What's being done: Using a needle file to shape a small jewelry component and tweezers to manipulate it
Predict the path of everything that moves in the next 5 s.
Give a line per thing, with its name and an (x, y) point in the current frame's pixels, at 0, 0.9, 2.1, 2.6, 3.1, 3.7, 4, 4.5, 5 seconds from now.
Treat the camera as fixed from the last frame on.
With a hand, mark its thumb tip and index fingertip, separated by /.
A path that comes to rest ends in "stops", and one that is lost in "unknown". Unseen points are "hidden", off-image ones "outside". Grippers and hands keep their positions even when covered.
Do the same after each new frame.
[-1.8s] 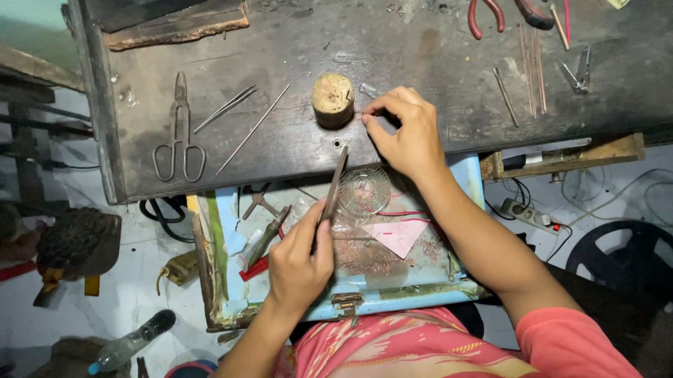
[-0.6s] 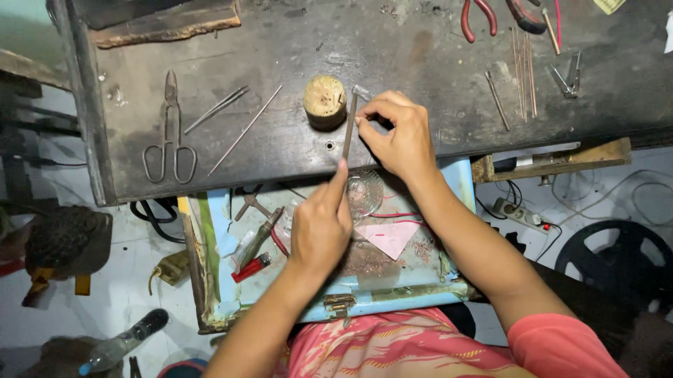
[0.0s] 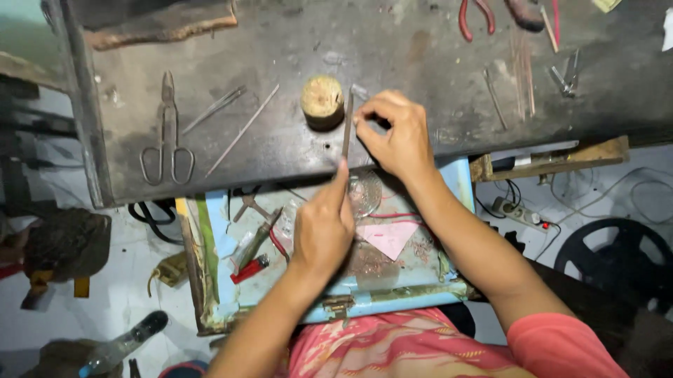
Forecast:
flat metal file: (346, 144) (343, 160) (342, 139) (346, 156) (292, 196) (280, 223) (278, 234) (274, 241) (271, 242)
small copper jewelry piece: (353, 118) (353, 115) (350, 117) (353, 115) (348, 148) (340, 204) (344, 205) (341, 208) (342, 211)
left hand: (342, 190)/(347, 163) (341, 198)/(346, 173) (340, 175)/(343, 150) (346, 194)/(349, 168) (299, 224)/(319, 204) (344, 207)/(333, 206) (342, 208)/(332, 208) (340, 209)/(325, 209) (343, 211)/(324, 210)
right hand: (357, 121)/(360, 120) (356, 118)/(358, 115) (357, 119)/(358, 119) (357, 117)/(359, 118) (356, 122)/(355, 111) (353, 206)/(339, 197) (351, 210)/(347, 180) (355, 207)/(347, 179) (352, 208)/(341, 166)

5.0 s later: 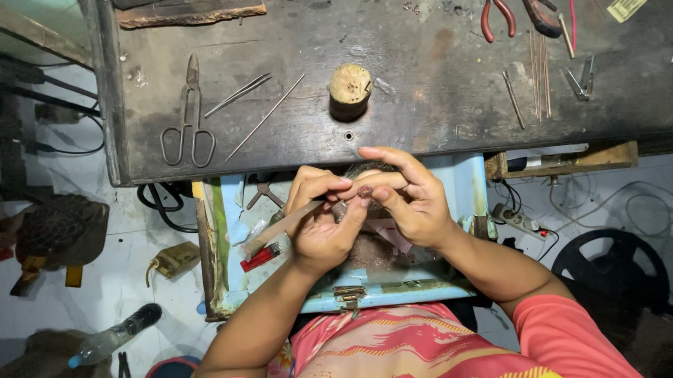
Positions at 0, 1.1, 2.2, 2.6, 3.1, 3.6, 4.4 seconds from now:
flat metal file: (296, 217) (293, 201) (294, 193) (305, 211) (296, 211) (297, 201) (306, 167)
small copper jewelry piece: (365, 191) (363, 193) (362, 191) (358, 192) (357, 186) (356, 188) (371, 176)
left hand: (366, 191)/(348, 188) (365, 188)/(342, 182) (366, 188)/(341, 181) (361, 190)/(353, 187) (360, 189)/(348, 182) (361, 188)/(342, 181) (328, 171)/(315, 140)
right hand: (374, 189)/(364, 149) (367, 203)/(346, 162) (374, 187)/(337, 158) (370, 188)/(350, 156) (364, 192)/(365, 156) (366, 190)/(360, 161) (376, 180)/(383, 147)

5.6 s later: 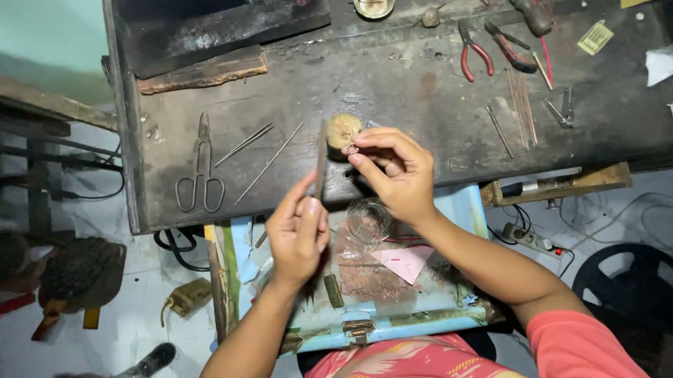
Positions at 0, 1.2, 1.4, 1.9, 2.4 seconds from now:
flat metal file: (320, 191) (340, 203) stops
left hand: (314, 204)/(313, 172) (338, 213)/(338, 188) (336, 211)/(338, 185) stops

